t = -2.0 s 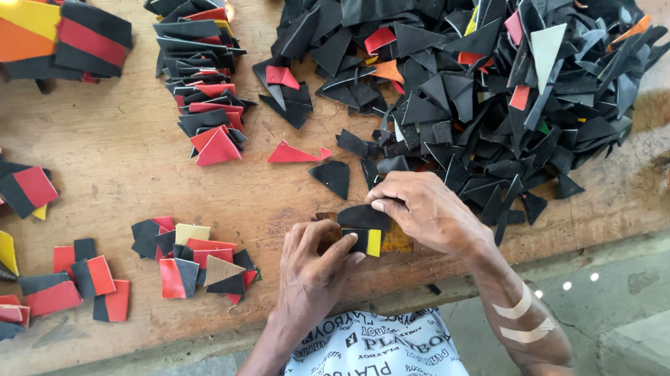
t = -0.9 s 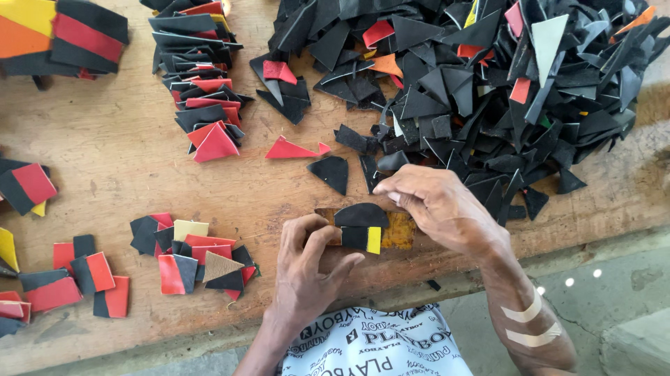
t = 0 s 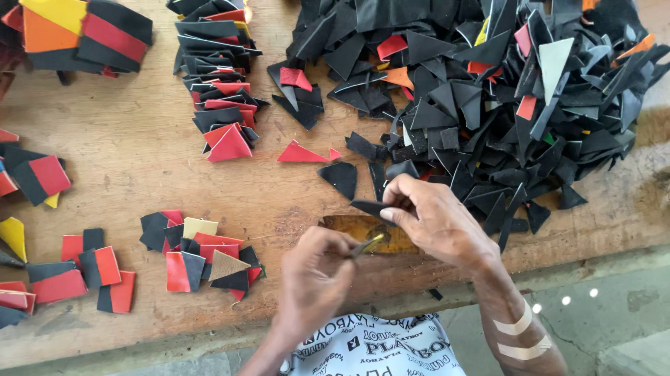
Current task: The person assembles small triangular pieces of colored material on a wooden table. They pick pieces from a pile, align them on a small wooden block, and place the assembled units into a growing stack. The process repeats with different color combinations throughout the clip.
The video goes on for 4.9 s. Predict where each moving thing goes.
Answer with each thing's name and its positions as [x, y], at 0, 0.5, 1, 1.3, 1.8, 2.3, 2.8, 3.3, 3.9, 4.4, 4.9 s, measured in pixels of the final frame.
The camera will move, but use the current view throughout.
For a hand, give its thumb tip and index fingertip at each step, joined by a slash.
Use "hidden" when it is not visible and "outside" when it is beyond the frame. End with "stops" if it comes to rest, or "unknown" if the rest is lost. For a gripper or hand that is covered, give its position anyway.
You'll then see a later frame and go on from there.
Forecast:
black and yellow rectangular piece: [365, 245] [325, 238] [256, 193] [211, 129] [227, 133] stops
rounded black piece: [373, 209] [341, 252] [268, 200] [220, 140] [237, 145] stops
tan and black piece: [229, 272] [229, 272] [229, 272] [229, 272] [229, 272] [228, 266] [328, 233] [365, 233] stops
left hand: [350, 261]/[346, 254] [319, 239]/[317, 223] [235, 226]/[203, 210] [148, 245]/[125, 237] [203, 264]/[172, 238] [239, 293]/[214, 226] [246, 291]/[217, 227] [334, 272]/[317, 205] [336, 253]/[336, 201] [334, 250]/[338, 200] [338, 249]/[348, 202]
right hand: [385, 213]/[390, 201] [349, 248]/[341, 220] [269, 209]/[273, 186] [213, 152]/[227, 126] [331, 140]/[335, 125] [237, 269]/[246, 241] [335, 231]/[341, 219] [367, 264]/[376, 217] [441, 228]/[443, 194] [461, 200]/[463, 180] [450, 208]/[466, 183]

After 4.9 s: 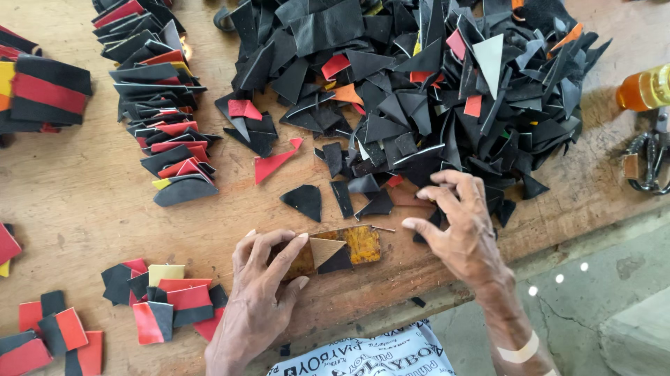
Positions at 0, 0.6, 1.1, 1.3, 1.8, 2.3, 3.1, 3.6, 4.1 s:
small black triangular piece: hidden [380, 206] [380, 206] [380, 206] [380, 207] [390, 197] [329, 236] stops
left hand: [302, 283]/[304, 236] [302, 281]/[304, 237] [312, 290]/[305, 237] [306, 284]/[308, 240] [300, 285]/[301, 243] [303, 287]/[313, 260] [297, 291]/[317, 267] stops
right hand: [409, 223]/[420, 196] [414, 217]/[426, 198] [383, 216]/[388, 192] [389, 214]/[394, 201] [382, 215]/[389, 206] [390, 197]/[383, 187] [318, 226]/[311, 222] [324, 218]/[312, 212] [321, 243]/[312, 216]

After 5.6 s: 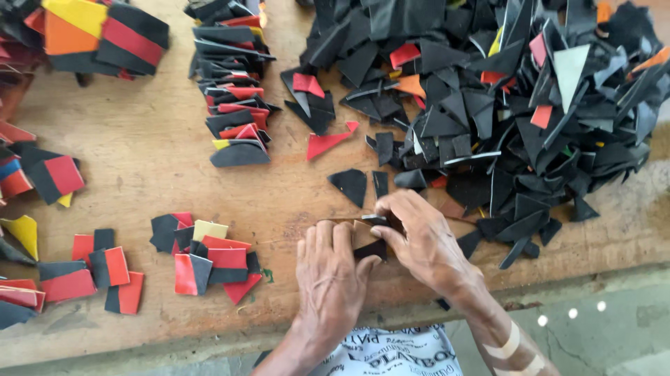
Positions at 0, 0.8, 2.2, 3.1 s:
tan and black piece: [367, 240] [245, 162] [241, 142] [241, 142]
small black triangular piece: [379, 219] [355, 218] hidden hidden
red and black square piece: [228, 265] [228, 265] [260, 227] [367, 237]
left hand: [375, 262]/[350, 228] [229, 174]/[233, 156] [197, 248]/[198, 229] [336, 262]/[315, 191]
right hand: [375, 228]/[380, 203] [355, 227]/[348, 208] [263, 225]/[258, 216] [371, 264]/[372, 218]

